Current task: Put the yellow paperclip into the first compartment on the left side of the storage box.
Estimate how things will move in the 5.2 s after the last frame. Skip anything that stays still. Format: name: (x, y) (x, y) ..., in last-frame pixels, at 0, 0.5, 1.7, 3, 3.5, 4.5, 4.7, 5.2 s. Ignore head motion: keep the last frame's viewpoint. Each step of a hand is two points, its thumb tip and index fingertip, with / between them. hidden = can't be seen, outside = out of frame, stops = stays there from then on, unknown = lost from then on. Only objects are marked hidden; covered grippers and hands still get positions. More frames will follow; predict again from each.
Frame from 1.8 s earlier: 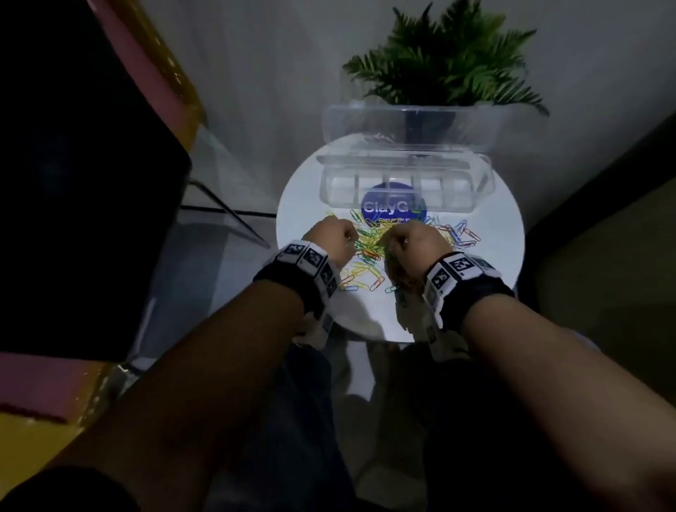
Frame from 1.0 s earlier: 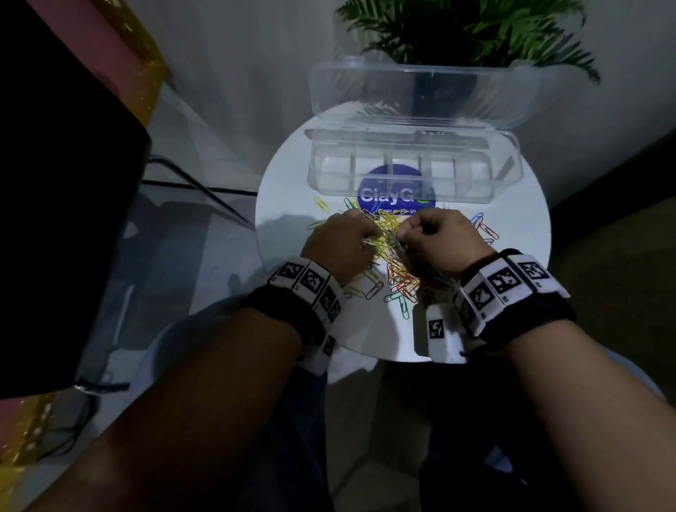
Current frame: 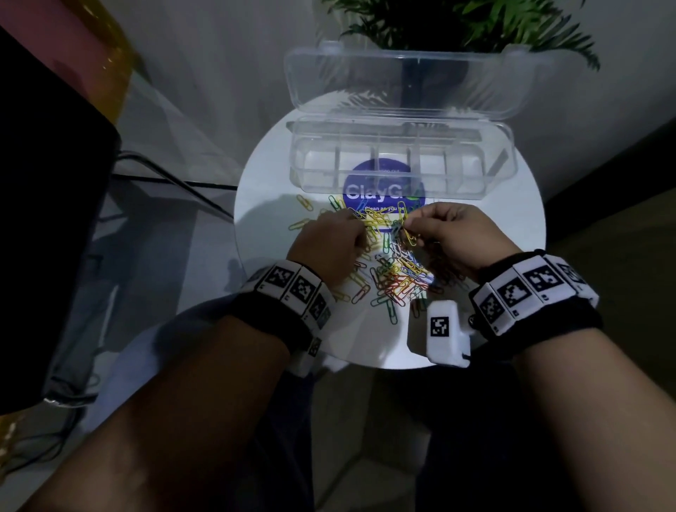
yellow paperclip: (402, 215) (397, 185) (320, 154) hidden hidden hidden hidden hidden
left hand: (358, 246)/(363, 242) (362, 243)/(363, 242) (325, 215)/(341, 214) (316, 152)/(323, 147) (312, 176)/(320, 176) (328, 233)/(329, 231) (326, 233)/(336, 237) (338, 248)/(339, 246)
right hand: (405, 224)/(404, 226) (399, 195)/(398, 197) (389, 223)/(386, 226) (370, 245)/(373, 242) (373, 232)/(375, 239) (332, 139)/(332, 144) (342, 141)/(337, 143) (370, 240)/(376, 235)

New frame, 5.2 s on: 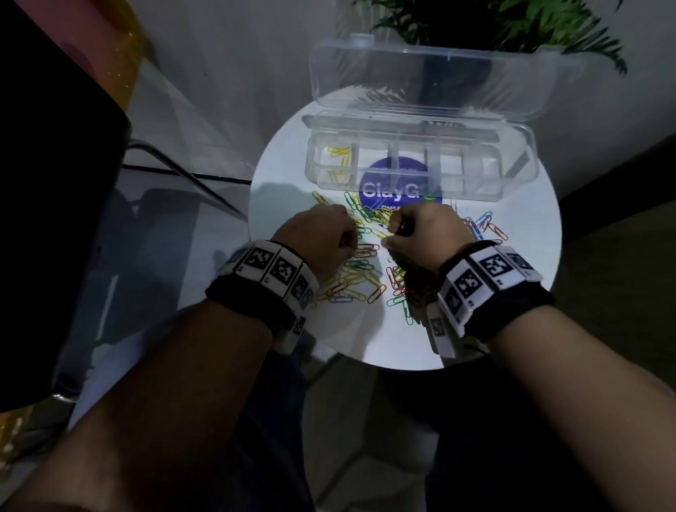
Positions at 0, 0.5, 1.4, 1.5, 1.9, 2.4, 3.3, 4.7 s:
yellow paperclip: hidden hidden hidden hidden (399, 207) (402, 196) (351, 135) hidden
left hand: (355, 247)/(355, 244) (349, 203)/(350, 201) (337, 165)/(347, 160) (339, 174)/(352, 170) (339, 219)/(346, 214) (343, 226)/(342, 224) (346, 224)/(351, 224) (344, 138)/(349, 133)
right hand: (387, 239)/(392, 235) (385, 228)/(388, 229) (396, 219)/(390, 220) (395, 222)/(391, 225) (408, 210)/(407, 214) (409, 202)/(412, 202) (366, 143)/(362, 142) (384, 237)/(389, 233)

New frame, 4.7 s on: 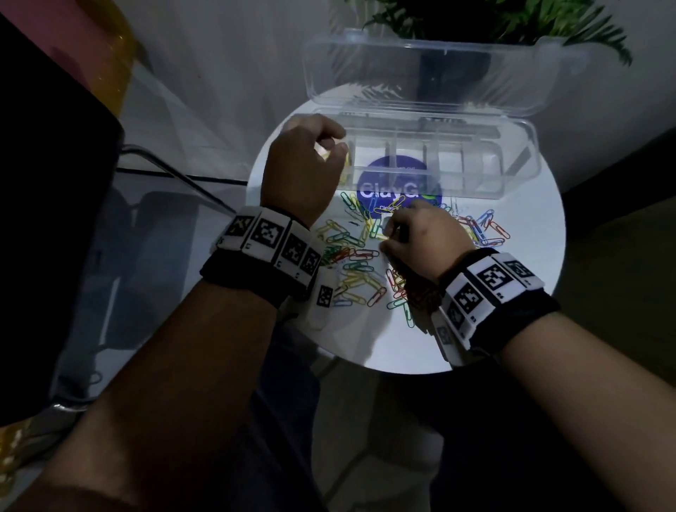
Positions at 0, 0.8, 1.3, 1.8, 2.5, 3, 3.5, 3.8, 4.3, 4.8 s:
yellow paperclip: hidden hidden hidden hidden hidden (406, 199) (426, 194) (414, 199) (364, 146) hidden
left hand: (339, 139)/(344, 133) (356, 221)/(358, 220) (357, 229)/(362, 229) (347, 233)/(365, 225) (361, 230)/(375, 221) (364, 228)/(363, 222) (369, 252)/(370, 250) (364, 238)/(368, 236) (334, 193)/(328, 188) (323, 149)/(337, 131)
right hand: (383, 239)/(388, 234) (407, 204)/(392, 187) (412, 213)/(403, 210) (414, 209)/(411, 211) (400, 213)/(394, 212) (413, 195)/(414, 204) (435, 196)/(429, 197) (422, 203)/(415, 201) (367, 152)/(365, 148) (358, 200)/(363, 210)

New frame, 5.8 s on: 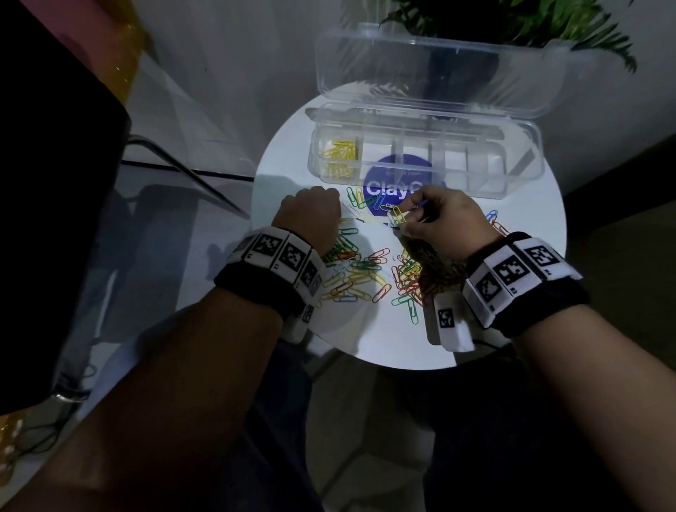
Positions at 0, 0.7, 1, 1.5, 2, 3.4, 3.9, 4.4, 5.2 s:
yellow paperclip: (396, 214) (388, 208) (384, 205) hidden hidden hidden hidden hidden hidden
yellow paperclip: hidden (324, 199) (324, 199) (321, 194) (338, 136) hidden hidden hidden hidden
left hand: (330, 210)/(334, 207) (298, 198)/(311, 191) (310, 208)/(324, 195) (316, 197)/(325, 187) (330, 138)/(337, 131) (330, 216)/(342, 204) (323, 215)/(322, 211) (336, 144)/(337, 146) (358, 250)/(368, 248)
right hand: (405, 226)/(401, 212) (357, 204)/(360, 202) (390, 209)/(389, 207) (384, 232)/(375, 228) (377, 227)/(383, 230) (383, 172)/(383, 174) (349, 119)/(341, 117) (430, 196)/(425, 200) (404, 258)/(392, 241)

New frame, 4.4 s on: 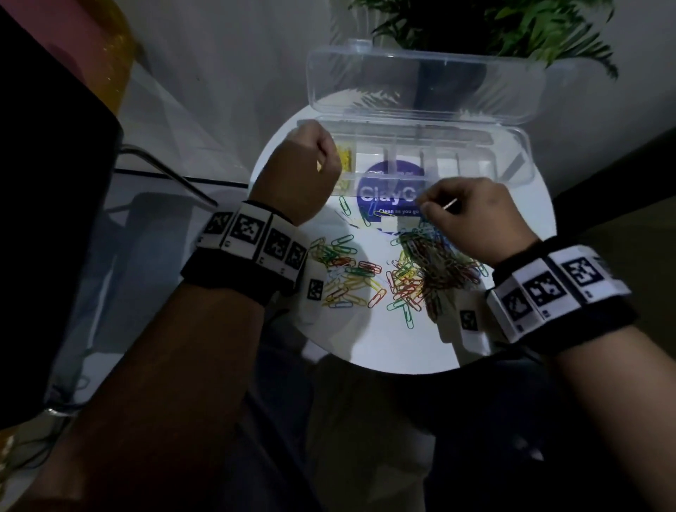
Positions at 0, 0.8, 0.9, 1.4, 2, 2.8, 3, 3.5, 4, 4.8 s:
yellow paperclip: hidden hidden hidden hidden (401, 258) (372, 160) (341, 136) hidden hidden hidden
left hand: (329, 152)/(329, 154) (352, 256)/(362, 253) (347, 246)/(357, 236) (358, 272)/(356, 265) (348, 259)/(359, 260) (349, 239)/(351, 237) (330, 214)/(334, 207) (326, 151)/(336, 141) (364, 218)/(368, 216) (354, 271)/(353, 266)
right hand: (423, 202)/(417, 205) (399, 263)/(386, 246) (401, 267)/(391, 261) (403, 261)/(399, 258) (404, 263)/(406, 265) (379, 170)/(384, 170) (348, 145)/(350, 142) (386, 166)/(380, 167) (410, 236)/(410, 240) (393, 230)/(396, 228)

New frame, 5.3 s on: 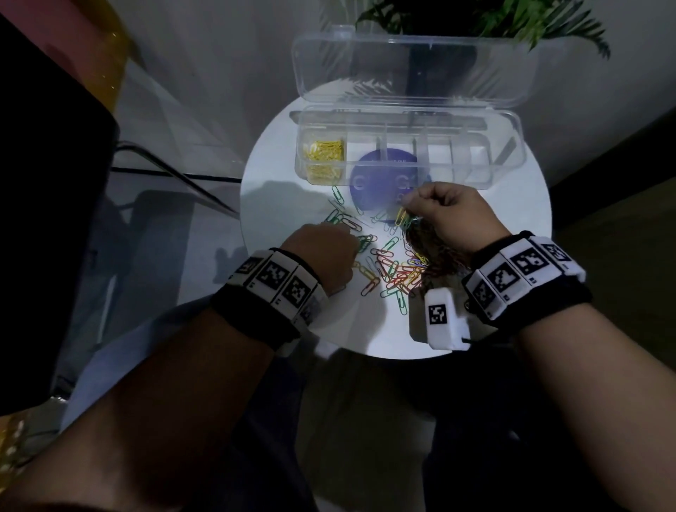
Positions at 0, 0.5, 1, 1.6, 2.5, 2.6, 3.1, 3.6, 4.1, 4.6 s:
left hand: (348, 257)/(349, 252) (341, 238)/(351, 240) (348, 262)/(348, 257) (352, 231)/(350, 231) (309, 140)/(317, 131) (302, 144)/(311, 137) (338, 204)/(344, 204) (324, 261)/(328, 259) (326, 256)/(325, 255) (328, 289)/(323, 279)
right hand: (402, 200)/(405, 205) (406, 215)/(409, 203) (405, 213)/(400, 207) (401, 215)/(405, 205) (363, 142)/(359, 135) (345, 126)/(344, 118) (360, 201)/(363, 206) (372, 257)/(370, 254) (363, 273)/(365, 269) (374, 263)/(363, 267)

